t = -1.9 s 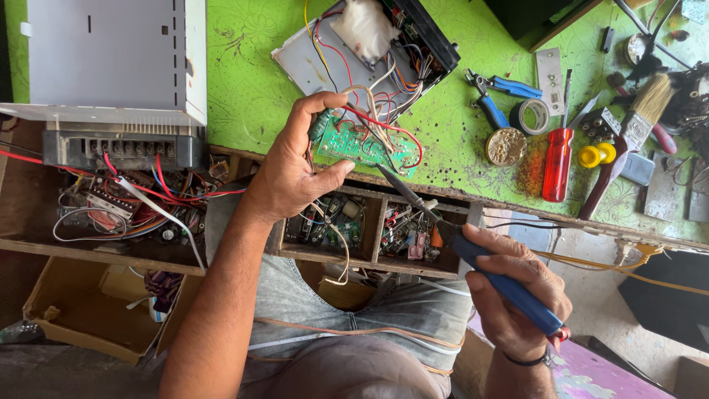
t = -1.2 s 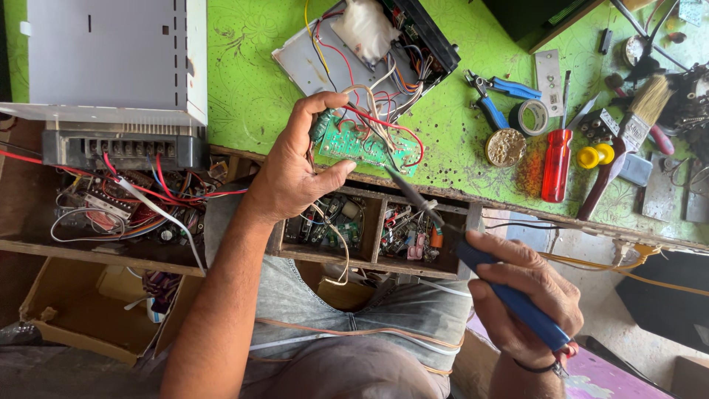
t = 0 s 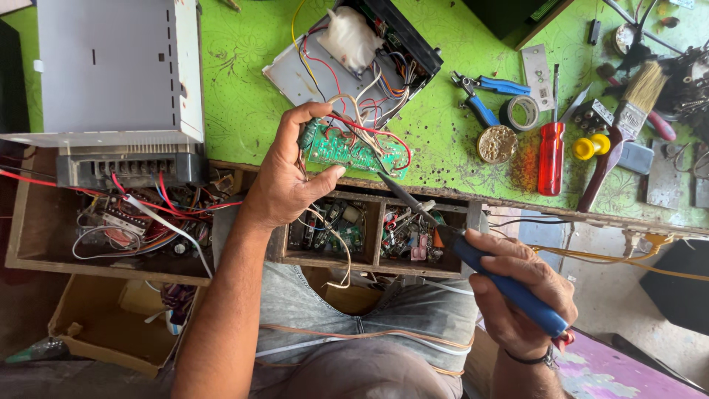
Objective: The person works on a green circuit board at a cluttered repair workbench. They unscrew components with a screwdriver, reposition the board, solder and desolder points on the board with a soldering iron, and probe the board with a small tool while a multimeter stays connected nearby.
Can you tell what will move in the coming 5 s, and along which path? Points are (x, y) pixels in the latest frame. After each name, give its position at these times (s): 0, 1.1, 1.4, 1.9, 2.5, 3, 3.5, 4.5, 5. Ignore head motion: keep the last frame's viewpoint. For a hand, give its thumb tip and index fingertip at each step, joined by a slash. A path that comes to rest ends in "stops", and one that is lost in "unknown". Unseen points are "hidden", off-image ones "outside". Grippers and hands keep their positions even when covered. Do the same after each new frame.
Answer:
green circuit board: (354, 149) (355, 152) (356, 152) (356, 152) (356, 150) (343, 149) (360, 157) (383, 135) (385, 133)
blue-handled soldering iron: (473, 256) (443, 265) (468, 254) (462, 248) (480, 254) outside outside outside outside
left hand: (341, 173)/(327, 107) (341, 173)/(327, 108) (342, 172)/(327, 108) (342, 173)/(328, 109) (342, 173)/(328, 109) (342, 168)/(320, 116) (364, 181)/(345, 117) (381, 161)/(361, 90) (383, 161)/(358, 88)
right hand: (471, 273)/(488, 258) (439, 278)/(454, 265) (464, 274)/(484, 259) (457, 264)/(476, 251) (482, 274)/(501, 257) outside outside (449, 241)/(447, 236) (388, 245)/(392, 238)

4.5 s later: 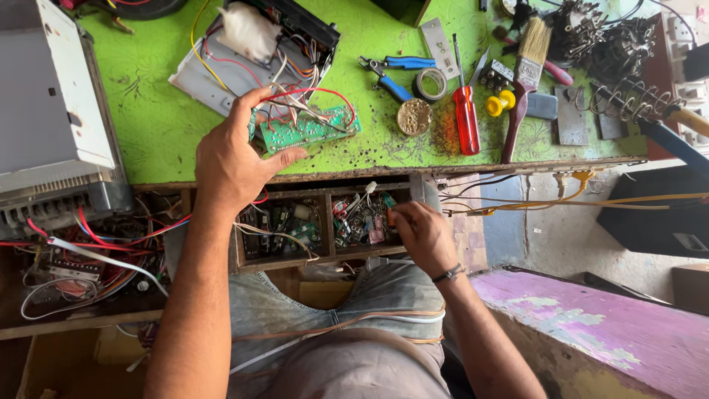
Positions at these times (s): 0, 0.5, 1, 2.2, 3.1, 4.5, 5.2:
left hand: (305, 153)/(267, 89) (307, 152)/(264, 87) (303, 148)/(249, 92) (414, 289)/(406, 256) (382, 280)/(384, 250) (101, 8)/outside outside
right hand: (395, 216)/(394, 213) (340, 233)/(344, 225) (357, 217)/(357, 216) (362, 189)/(360, 198) (368, 198)/(360, 199) (359, 136)/(360, 129) (357, 135)/(358, 129)

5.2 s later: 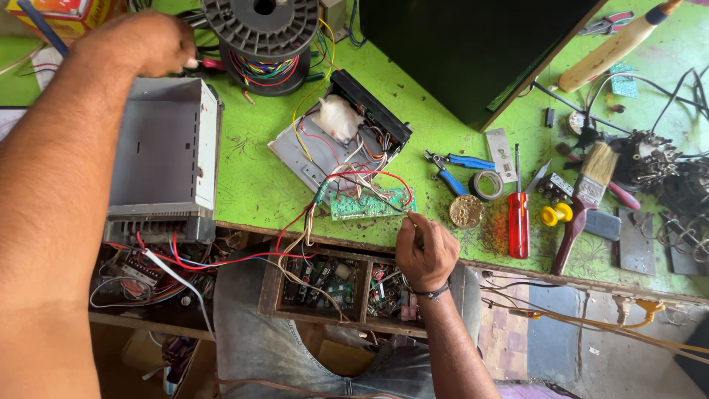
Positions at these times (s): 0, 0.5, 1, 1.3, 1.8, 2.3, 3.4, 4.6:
small pink-handled tool: (208, 64) (324, 165) (444, 270) (423, 248) (419, 252) (417, 250) (426, 248) (418, 235)
right hand: (409, 218)/(411, 213) (393, 225)/(399, 219) (417, 254)/(423, 247) (395, 230)/(403, 223) (392, 226)/(401, 229) (391, 226)/(399, 227) (400, 222)/(402, 216) (393, 208)/(398, 204)

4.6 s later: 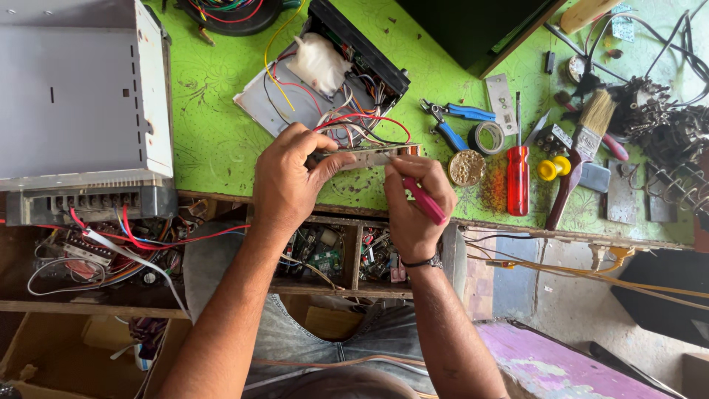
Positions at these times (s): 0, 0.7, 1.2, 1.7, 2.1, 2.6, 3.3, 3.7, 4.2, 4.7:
small pink-handled tool: (421, 197) (420, 196) (431, 195) (407, 204) (395, 204) (375, 188) (424, 197) (432, 198) (418, 251) (406, 242)
left hand: (352, 157)/(332, 147) (353, 156)/(332, 147) (352, 157)/(332, 147) (353, 156)/(331, 147) (355, 157)/(332, 145) (355, 158)/(333, 146) (360, 177)/(336, 137) (358, 187)/(335, 131) (353, 188)/(338, 148) (354, 189)/(342, 147)
right hand: (391, 167)/(398, 164) (390, 167)/(397, 164) (400, 162)/(406, 163) (393, 168)/(398, 167) (381, 161)/(398, 165) (381, 160)/(388, 158) (404, 169)/(419, 159) (402, 173)/(409, 171) (398, 233)/(399, 209) (380, 213)/(386, 195)

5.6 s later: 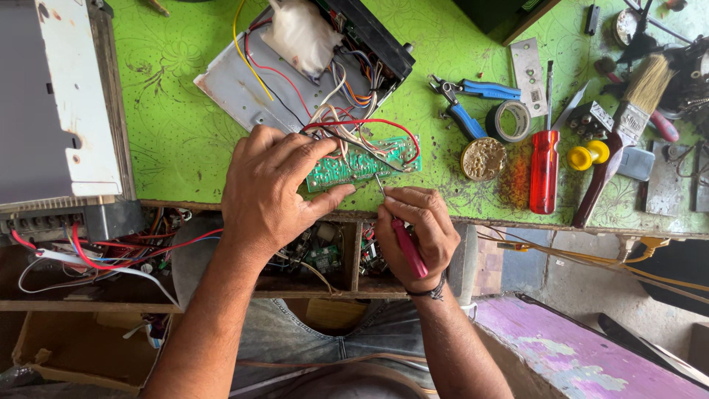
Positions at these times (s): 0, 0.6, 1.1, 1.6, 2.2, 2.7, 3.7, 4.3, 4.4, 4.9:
small pink-handled tool: (404, 238) (406, 238) (410, 241) (400, 242) (401, 241) (413, 237) (434, 220) (440, 213) (438, 213) (436, 219)
right hand: (382, 202)/(389, 200) (384, 201)/(390, 201) (386, 202)/(392, 202) (383, 202)/(389, 204) (384, 203)/(390, 205) (390, 202)/(397, 200) (398, 191)/(404, 195) (399, 177)/(409, 190) (399, 179)/(409, 194) (399, 180)/(410, 197)

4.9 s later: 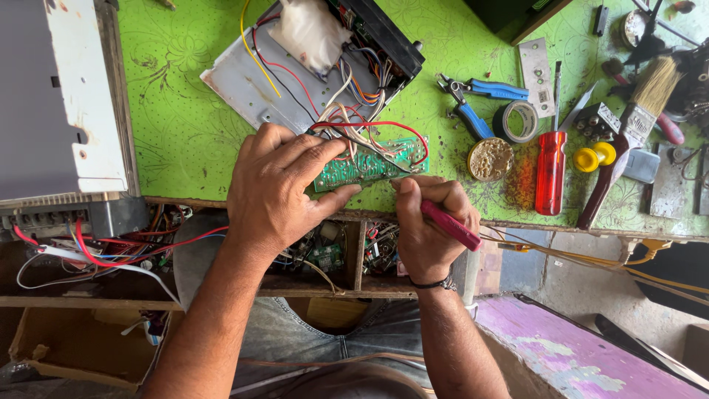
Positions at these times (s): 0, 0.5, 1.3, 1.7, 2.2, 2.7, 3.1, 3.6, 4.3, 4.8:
small pink-handled tool: (443, 219) (441, 221) (440, 223) (437, 227) (410, 243) (414, 238) (405, 241) (405, 239) (409, 240) (412, 241)
right hand: (406, 179)/(417, 197) (404, 183)/(414, 198) (407, 185)/(415, 202) (402, 184)/(413, 203) (389, 194)/(402, 202) (390, 193)/(403, 203) (385, 191)/(398, 201) (387, 190)/(399, 201) (388, 191)/(400, 201) (391, 192)/(404, 204)

